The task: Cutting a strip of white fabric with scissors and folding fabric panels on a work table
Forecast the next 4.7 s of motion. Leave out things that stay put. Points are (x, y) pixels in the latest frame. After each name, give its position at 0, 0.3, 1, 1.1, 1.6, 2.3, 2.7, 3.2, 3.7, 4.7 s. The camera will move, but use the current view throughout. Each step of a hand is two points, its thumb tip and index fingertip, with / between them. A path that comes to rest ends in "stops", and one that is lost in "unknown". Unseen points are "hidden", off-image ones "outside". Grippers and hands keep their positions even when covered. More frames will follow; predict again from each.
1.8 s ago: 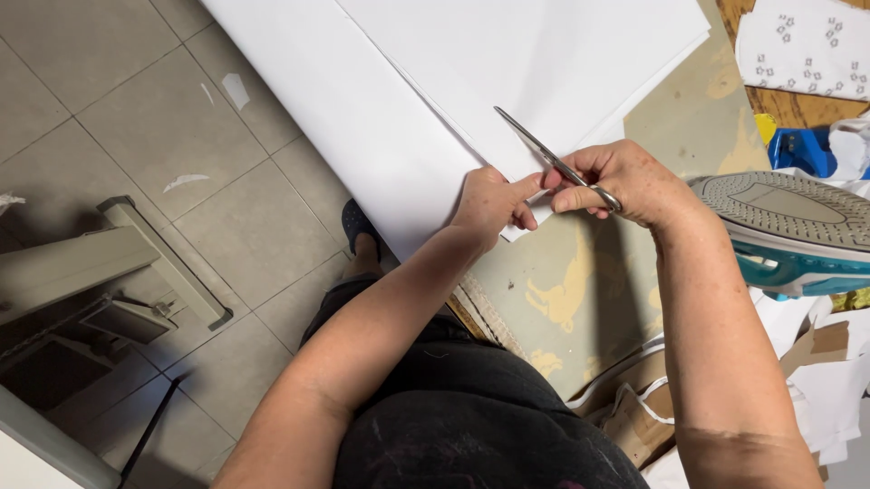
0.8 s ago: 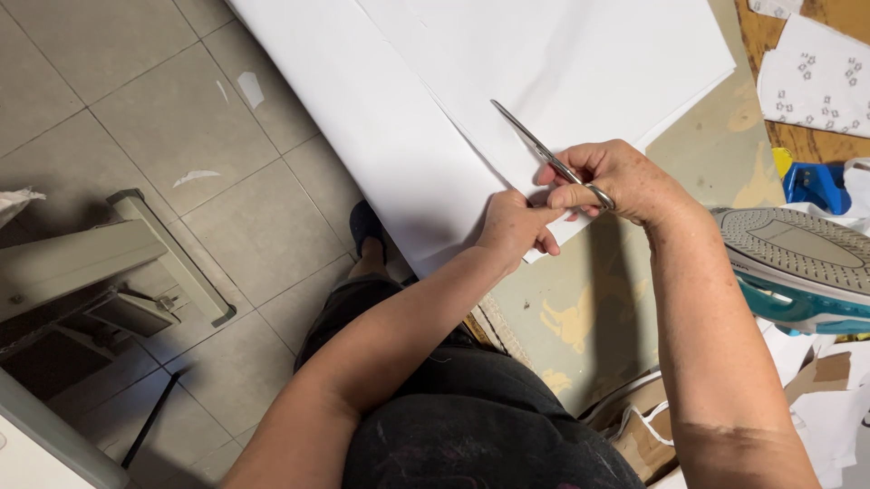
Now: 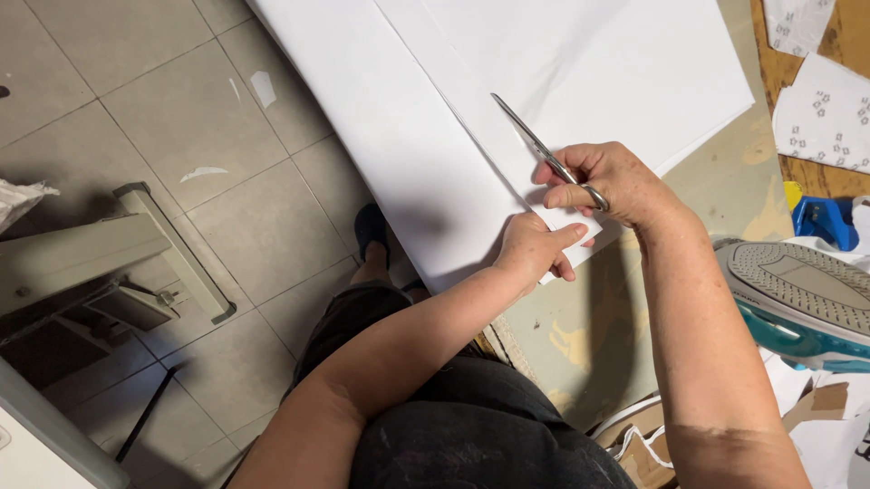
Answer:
metal scissors: (551, 158) (535, 138) (509, 118) (511, 117) (518, 122) (498, 100) (496, 93) (487, 80) (466, 57) (436, 16)
large white fabric panel: (585, 82) (584, 71) (564, 46) (564, 41) (575, 34) outside outside outside outside outside
shorter white fabric strip: (442, 68) (439, 60) (419, 39) (419, 33) (431, 42) (409, 14) (413, 11) outside outside outside
left hand: (582, 227)/(576, 232) (581, 229)/(574, 246) (577, 238)/(568, 238) (547, 224)/(544, 219) (399, 23)/(395, 39) (407, 26)/(411, 48) (407, 23)/(412, 45) (403, 23)/(410, 45) (397, 6)/(407, 32) (402, 16)/(408, 41)
right hand: (542, 207)/(550, 183) (523, 186)/(529, 160) (498, 167)/(503, 146) (501, 167)/(505, 144) (509, 173)/(510, 148) (494, 150)/(496, 123) (481, 148)/(485, 123) (479, 133)/(483, 107) (453, 110)/(461, 88) (420, 69)/(442, 57)

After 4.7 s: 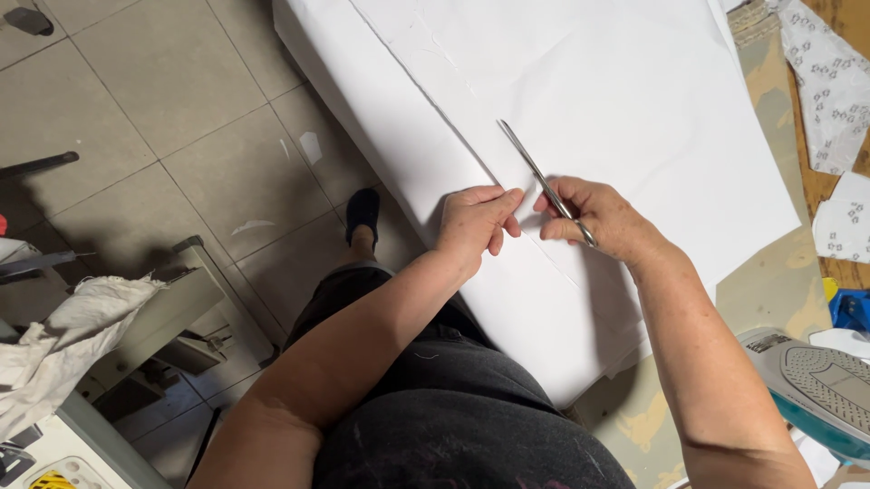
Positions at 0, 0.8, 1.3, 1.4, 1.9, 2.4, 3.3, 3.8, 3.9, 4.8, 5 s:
metal scissors: (546, 187) (531, 163) (515, 140) (508, 131) (491, 109) (478, 88) (451, 54) (450, 57) stops
large white fabric panel: (591, 115) (576, 99) (573, 94) (570, 92) (573, 83) (567, 71) (562, 57) (544, 24) (544, 24) (539, 32) (530, 28)
shorter white fabric strip: (476, 129) (460, 114) (457, 105) (454, 104) (450, 93) (444, 87) (429, 68) (411, 53) (411, 53) (416, 62) (416, 59)
left hand: (519, 189)/(516, 198) (515, 190)/(516, 199) (514, 188)/(518, 200) (515, 189)/(517, 200) (514, 189)/(516, 201) (513, 187)/(517, 202) (514, 186)/(517, 202) (347, 39)/(335, 27) outside outside outside
right hand: (536, 235)/(546, 213) (517, 212)/(529, 192) (504, 188)/(516, 170) (497, 177)/(511, 162) (481, 153)/(493, 139) (467, 134)/(480, 119) (436, 102)/(450, 89) (438, 101)/(448, 87) (440, 104)/(449, 87) (449, 112)/(455, 93) (443, 113)/(451, 92)

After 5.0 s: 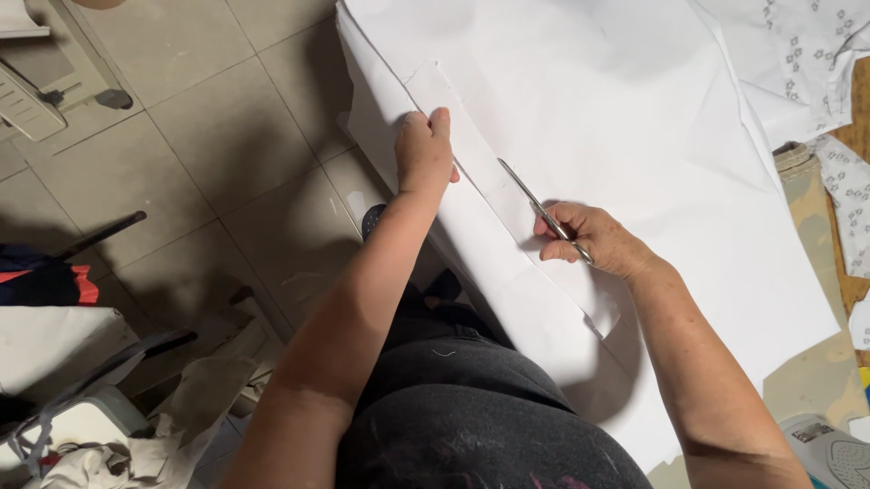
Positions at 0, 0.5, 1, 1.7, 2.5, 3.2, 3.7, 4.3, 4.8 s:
metal scissors: (544, 213) (539, 205) (533, 195) (520, 184) (517, 179) (487, 140) (475, 119) (462, 94) (442, 65)
large white fabric panel: (612, 190) (607, 186) (606, 175) (598, 167) (596, 169) (600, 163) (596, 152) (602, 146) (609, 134)
shorter white fabric strip: (508, 204) (507, 199) (504, 196) (497, 194) (495, 194) (492, 205) (489, 196) (496, 195) (498, 193)
right hand: (537, 258)/(539, 234) (530, 247)/(532, 225) (523, 240)/(525, 214) (507, 229)/(513, 204) (503, 220)/(512, 201) (470, 177)/(482, 163) (456, 157)/(469, 144) (442, 134)/(459, 124) (421, 104)/(440, 98)

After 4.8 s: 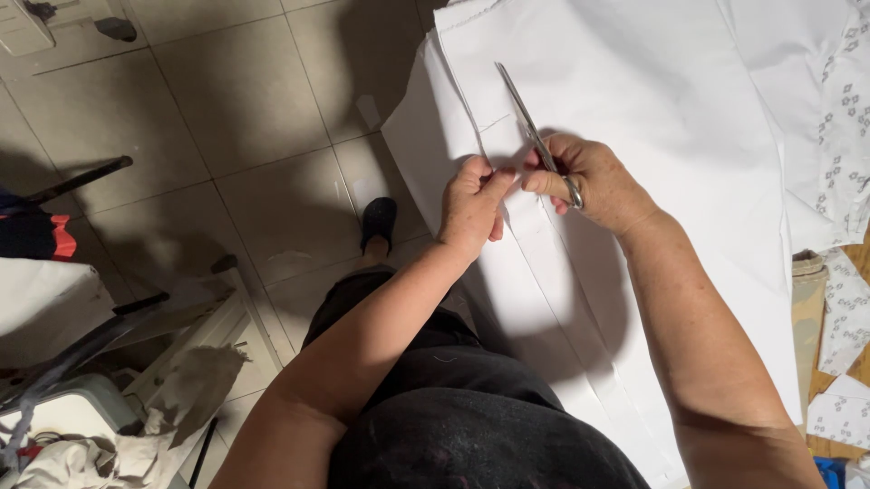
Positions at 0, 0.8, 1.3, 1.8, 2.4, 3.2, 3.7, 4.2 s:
metal scissors: (538, 141) (519, 94) (508, 54) (563, 204) outside outside stops
large white fabric panel: (659, 217) (662, 204) (660, 203) (635, 253) (635, 253) (635, 253) (635, 253) (628, 267)
shorter white fabric strip: (546, 258) (537, 217) (539, 176) (563, 271) outside outside outside outside
longer white fabric strip: hidden (474, 83) (476, 85) (478, 133) outside outside (663, 456) (501, 392)
left hand: (510, 167)/(505, 178) (509, 168)/(504, 181) (514, 167)/(506, 181) (495, 175)/(495, 182) outside outside (660, 411)/(642, 357) (481, 279)/(468, 276)
right hand: (512, 180)/(525, 170) (487, 127)/(508, 128) (477, 87)/(496, 88) (515, 250)/(553, 208) outside outside outside (749, 361)/(782, 350)

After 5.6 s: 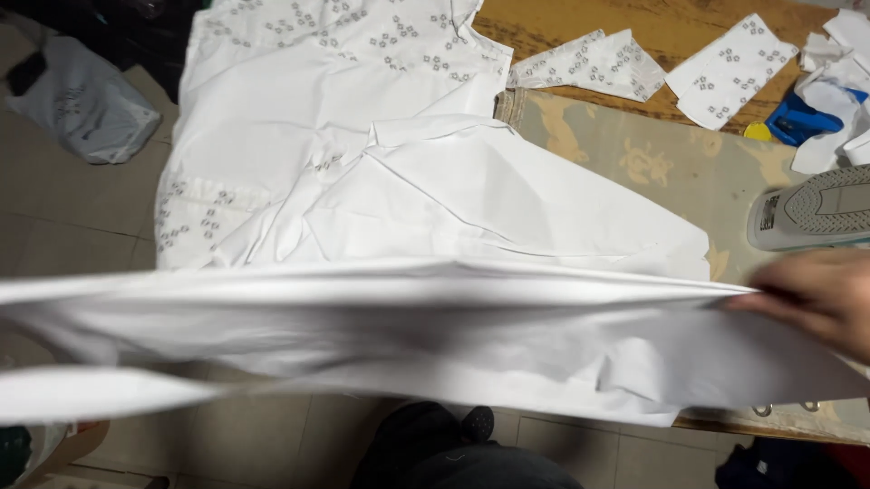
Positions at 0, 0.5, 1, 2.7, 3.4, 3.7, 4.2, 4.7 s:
large white fabric panel: (435, 312) (437, 273) (440, 232) (455, 271) (458, 255) (464, 249) (459, 259) (447, 254)
longer white fabric strip: hidden hidden (168, 228) outside (418, 417) (362, 407) (318, 401) (339, 427)

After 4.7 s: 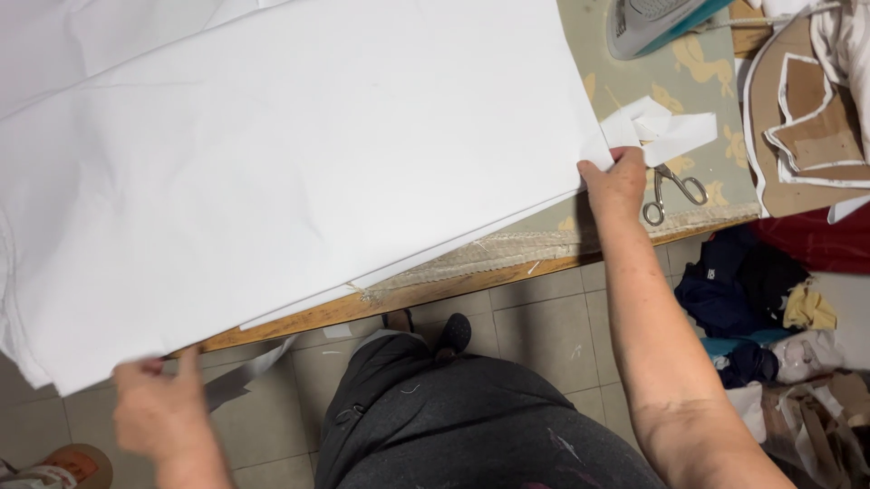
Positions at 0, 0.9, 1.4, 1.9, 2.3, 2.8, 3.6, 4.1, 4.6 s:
large white fabric panel: (313, 170) (251, 166) (244, 170) (290, 153) (329, 148) (324, 129) (294, 126) (385, 354) outside
longer white fabric strip: (247, 374) hidden hidden hidden (229, 281) (267, 159) hidden hidden hidden
left hand: (196, 345)/(160, 369) (360, 296)/(297, 249) (352, 278)/(344, 282) (327, 281)/(291, 243) (239, 132)/(251, 138) (257, 29)/(240, 16) (150, 51)/(106, 115) unknown
right hand: (584, 164)/(611, 157) outside outside (629, 30)/(620, 10) (519, 198)/(541, 177) (393, 267)/(388, 270) (360, 323)/(333, 276) outside outside

